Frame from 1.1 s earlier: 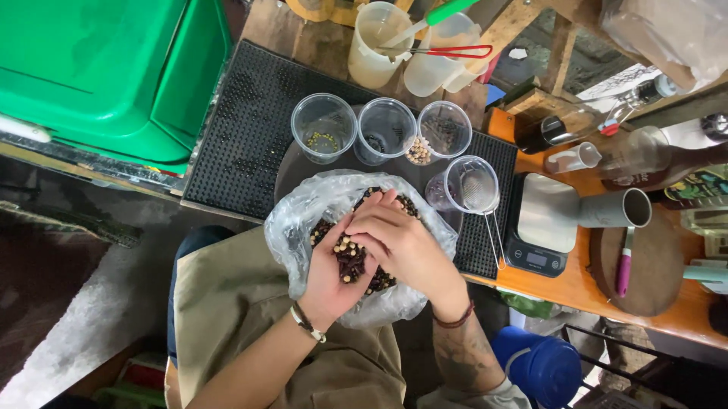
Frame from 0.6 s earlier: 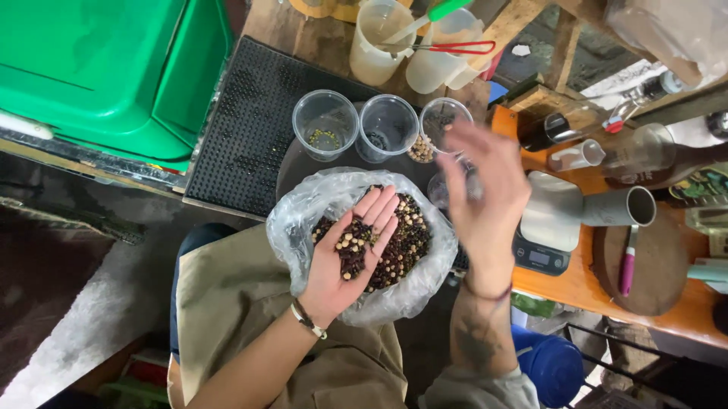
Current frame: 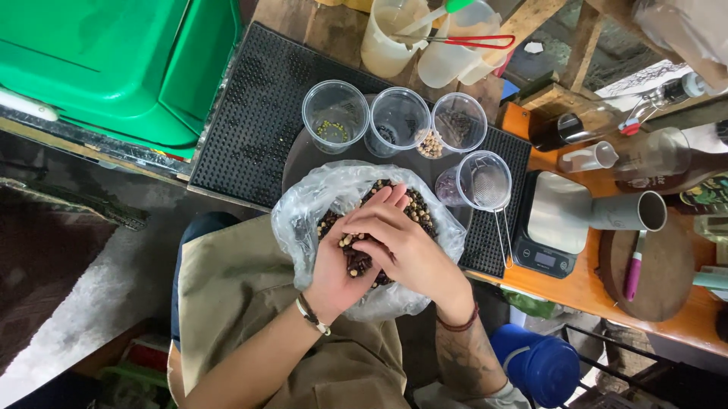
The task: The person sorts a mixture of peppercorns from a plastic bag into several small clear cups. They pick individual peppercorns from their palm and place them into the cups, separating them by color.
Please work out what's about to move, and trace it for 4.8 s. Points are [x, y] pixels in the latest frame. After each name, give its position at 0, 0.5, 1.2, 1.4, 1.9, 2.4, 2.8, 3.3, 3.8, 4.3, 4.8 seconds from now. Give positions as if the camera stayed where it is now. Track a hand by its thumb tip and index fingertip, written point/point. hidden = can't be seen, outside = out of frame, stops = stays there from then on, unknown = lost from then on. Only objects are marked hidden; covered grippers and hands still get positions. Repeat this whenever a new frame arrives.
left hand: [359, 202]/[388, 182] [365, 192]/[381, 193] [358, 203]/[389, 179] [356, 205]/[386, 181] [357, 210]/[386, 181] [360, 194]/[387, 182] [358, 193]/[384, 183] [362, 199]/[389, 188] [357, 212]/[388, 183] [362, 216]/[392, 189] [365, 216]/[393, 187]
right hand: [354, 242]/[341, 227] [362, 237]/[352, 235] [367, 235]/[357, 222] [356, 237]/[351, 224] [449, 168]/[446, 158] [371, 241]/[358, 227] [366, 238]/[355, 228] [373, 234]/[360, 226] [469, 202]/[467, 193] [374, 234]/[372, 231] [421, 230]/[418, 223]

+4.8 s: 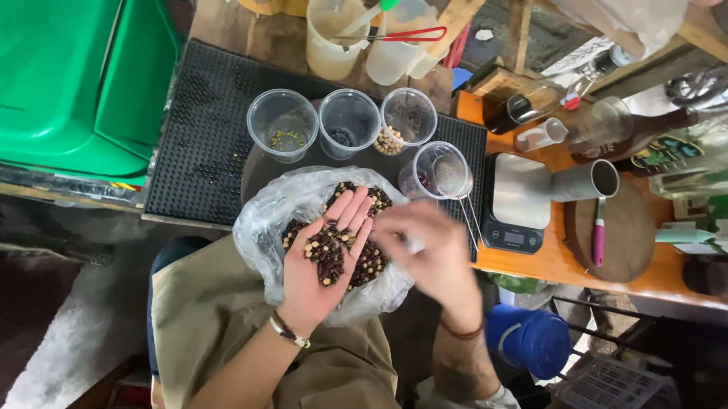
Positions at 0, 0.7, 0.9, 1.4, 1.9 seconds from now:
left hand: [325, 222]/[350, 189] [317, 220]/[341, 188] [315, 209]/[329, 202] [316, 219]/[334, 207] [311, 213]/[339, 183]
right hand: [381, 228]/[375, 221] [384, 173]/[380, 161] [331, 226]/[318, 217] [365, 191]/[358, 192] [421, 195]/[420, 192]

